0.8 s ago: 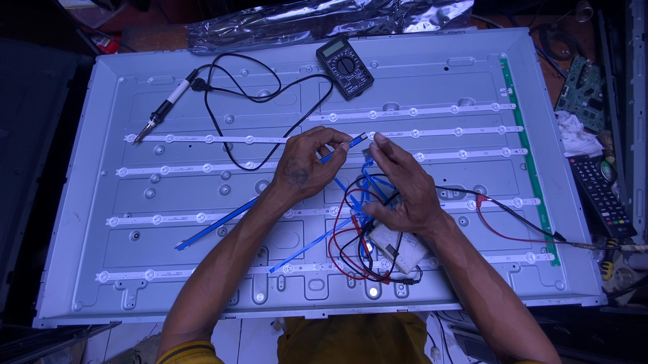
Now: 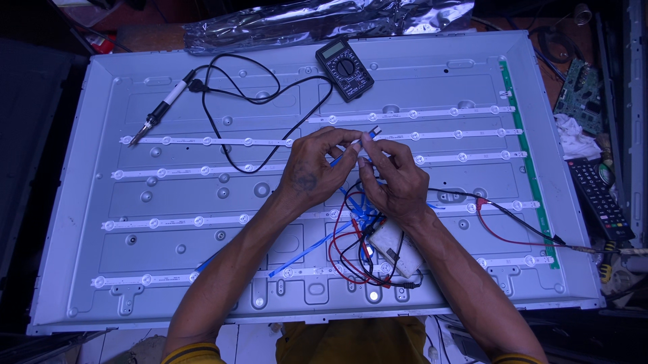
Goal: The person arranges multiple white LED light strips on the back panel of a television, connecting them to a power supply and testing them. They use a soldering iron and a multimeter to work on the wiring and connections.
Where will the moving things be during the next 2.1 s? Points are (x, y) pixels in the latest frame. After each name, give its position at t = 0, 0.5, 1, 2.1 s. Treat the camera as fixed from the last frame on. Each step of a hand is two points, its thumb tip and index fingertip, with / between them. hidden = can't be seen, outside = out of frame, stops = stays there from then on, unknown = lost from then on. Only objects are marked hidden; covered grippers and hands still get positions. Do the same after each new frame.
right hand: (365, 161)/(363, 136) (365, 171)/(365, 146) (384, 173)/(376, 138) (372, 162)/(381, 144)

